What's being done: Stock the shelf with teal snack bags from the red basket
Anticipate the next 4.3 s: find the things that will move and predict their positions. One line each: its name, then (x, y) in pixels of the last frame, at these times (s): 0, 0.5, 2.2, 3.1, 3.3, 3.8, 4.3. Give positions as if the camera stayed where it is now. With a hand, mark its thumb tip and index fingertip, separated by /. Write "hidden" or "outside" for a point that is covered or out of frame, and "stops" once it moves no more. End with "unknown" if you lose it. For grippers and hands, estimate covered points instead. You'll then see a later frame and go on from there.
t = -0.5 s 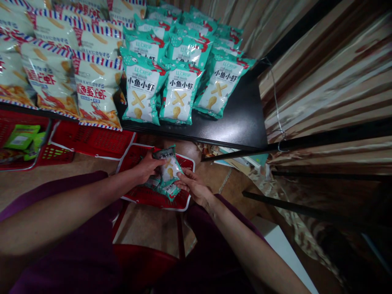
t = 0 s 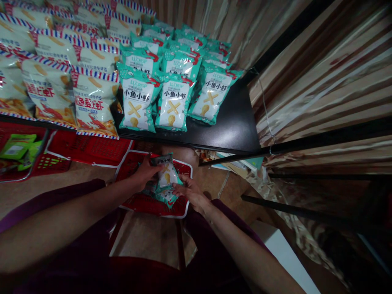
teal snack bag: (168, 174) (169, 176) (218, 111) stops
left hand: (169, 164)/(159, 158) (173, 176)/(166, 163) (205, 144)/(214, 123) (204, 143)/(213, 126) (203, 143)/(211, 128) stops
right hand: (171, 185)/(172, 180) (172, 192)/(168, 183) (215, 127)/(221, 113) (219, 126)/(226, 109) (219, 126)/(228, 108) (219, 124)/(236, 102) (218, 124)/(230, 107)

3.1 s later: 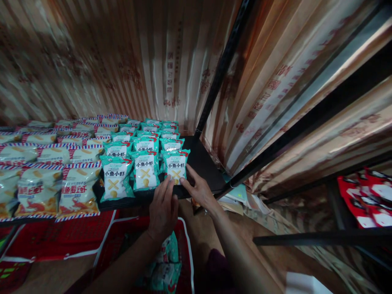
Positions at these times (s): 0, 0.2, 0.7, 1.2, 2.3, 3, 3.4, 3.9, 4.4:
left hand: (174, 197)/(175, 181) (173, 197)/(175, 183) (175, 198)/(176, 182) (175, 199)/(176, 184) (173, 204)/(178, 187) (171, 210)/(181, 203) stops
right hand: (182, 179)/(184, 164) (181, 178)/(184, 163) (180, 177)/(187, 159) (179, 178)/(185, 162) (178, 180)/(184, 164) (187, 178)/(192, 165) (179, 185)/(186, 168) stops

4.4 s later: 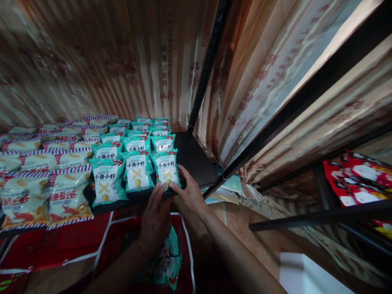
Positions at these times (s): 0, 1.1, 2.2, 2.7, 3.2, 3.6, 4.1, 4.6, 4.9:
left hand: (164, 209)/(174, 199) (162, 207)/(172, 198) (160, 212)/(169, 206) (157, 213)/(168, 206) (164, 205)/(172, 197) (163, 206)/(172, 198) (161, 209)/(171, 201) (160, 211)/(170, 202) (164, 205)/(173, 198)

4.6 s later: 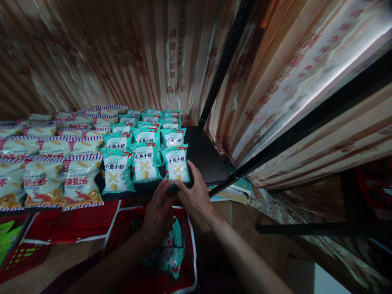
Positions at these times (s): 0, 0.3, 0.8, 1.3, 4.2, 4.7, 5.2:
teal snack bag: hidden hidden hidden hidden (148, 244) (166, 267) (173, 271)
left hand: (167, 205)/(178, 197) (172, 199)/(182, 194) stops
right hand: (177, 180)/(187, 160) (180, 175)/(193, 157) (177, 172)/(188, 156) (176, 175)/(188, 158) (174, 269)/(160, 229) (180, 286)/(168, 244) outside/(170, 248)

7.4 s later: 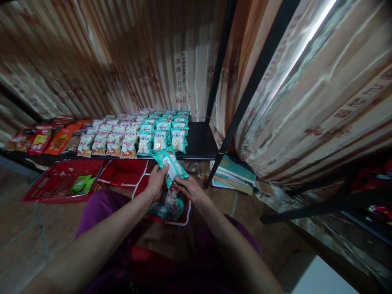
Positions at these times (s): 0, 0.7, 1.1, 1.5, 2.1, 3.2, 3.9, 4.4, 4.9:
teal snack bag: (170, 166) (166, 170) (163, 172) (163, 171) (161, 179) (159, 175) (167, 167) (160, 167) (168, 163)
left hand: (170, 163)/(168, 165) (163, 164)/(165, 169) (161, 169)/(160, 170) (158, 172)/(155, 166) (152, 166)/(153, 170) unknown
right hand: (175, 178)/(175, 177) (172, 184)/(174, 180) (170, 182)/(176, 165) (172, 181)/(173, 172) (173, 183)/(170, 176) (162, 191)/(160, 172) (176, 168)/(171, 166) (169, 166)/(164, 167) (177, 164)/(175, 165)

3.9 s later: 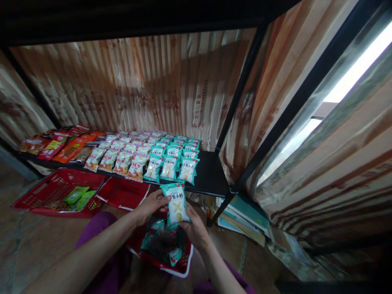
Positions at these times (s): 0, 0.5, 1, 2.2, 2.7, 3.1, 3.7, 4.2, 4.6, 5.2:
teal snack bag: (176, 204) (168, 202) (177, 198) (168, 194) (168, 195) (169, 197) (169, 200) (166, 211) (171, 206) (186, 208)
left hand: (173, 197)/(171, 197) (163, 192)/(166, 191) (172, 192)/(174, 192) (161, 188)/(165, 192) unknown
right hand: (186, 208)/(179, 201) (178, 201)/(171, 200) (187, 201)/(183, 199) unknown

